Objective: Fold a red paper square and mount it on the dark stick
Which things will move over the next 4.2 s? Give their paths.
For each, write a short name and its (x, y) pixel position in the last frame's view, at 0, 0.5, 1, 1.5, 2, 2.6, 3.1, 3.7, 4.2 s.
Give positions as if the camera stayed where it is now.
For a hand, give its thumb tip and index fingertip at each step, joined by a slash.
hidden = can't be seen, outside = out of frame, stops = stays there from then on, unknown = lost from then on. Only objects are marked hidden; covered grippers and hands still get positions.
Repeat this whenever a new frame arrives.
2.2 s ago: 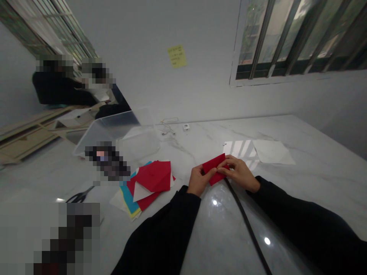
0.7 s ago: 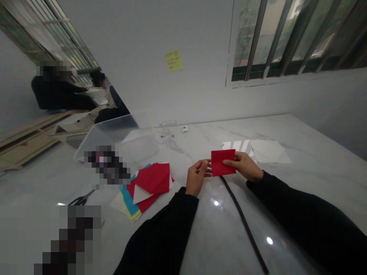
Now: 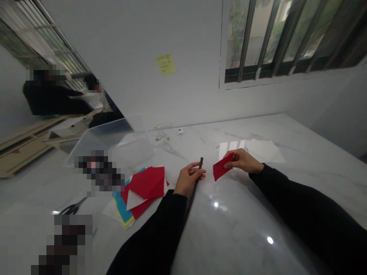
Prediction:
folded red paper square: (222, 166) (223, 166) (223, 169) (222, 168) (222, 166) (220, 165) (219, 165) (212, 152) (208, 148)
long dark stick: (188, 208) (187, 206) (191, 206) (190, 207) (188, 206) (188, 207) (188, 206) (189, 201) (196, 199)
left hand: (206, 170)/(202, 164) (204, 165)/(204, 161) (213, 174)/(213, 165) (212, 173)/(215, 166) (211, 173)/(214, 166) (212, 173)/(214, 166) (211, 175)/(214, 171) (204, 169)/(206, 170) (205, 169)/(201, 170)
right hand: (225, 168)/(224, 163) (224, 165)/(224, 164) (225, 164)/(222, 164) (224, 164)/(222, 163) (222, 165)/(221, 163) (221, 166)/(221, 164) (221, 168)/(217, 166) (223, 156)/(226, 136) (212, 173)/(210, 177)

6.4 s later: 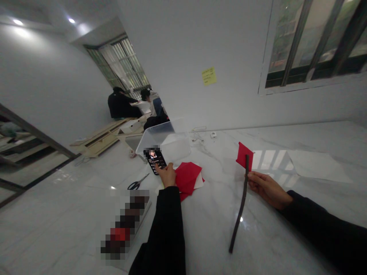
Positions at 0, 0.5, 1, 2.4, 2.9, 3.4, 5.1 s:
folded red paper square: (245, 157) (245, 156) (245, 157) (245, 158) (256, 157) (253, 153) (262, 158)
long dark stick: (243, 204) (243, 204) (243, 204) (243, 205) (251, 201) (255, 208) (245, 204)
right hand: (248, 174)/(248, 180) (248, 175)/(247, 180) (249, 175)/(247, 179) (248, 176)/(248, 180) (257, 174)/(258, 180) (260, 176)/(257, 178) (272, 179)/(269, 188)

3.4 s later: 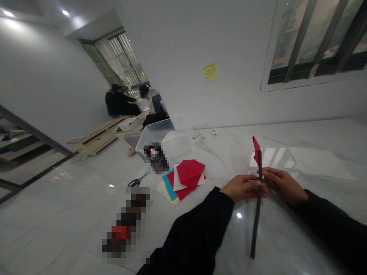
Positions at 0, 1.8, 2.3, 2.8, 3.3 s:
folded red paper square: (256, 150) (265, 155) (265, 156) stops
long dark stick: (258, 205) (248, 201) stops
left hand: (263, 185)/(266, 182) (261, 184)/(255, 178) stops
right hand: (263, 172)/(259, 175) (275, 176)/(272, 185) (277, 168)/(273, 172) (280, 177)/(277, 182) (281, 171)/(279, 180)

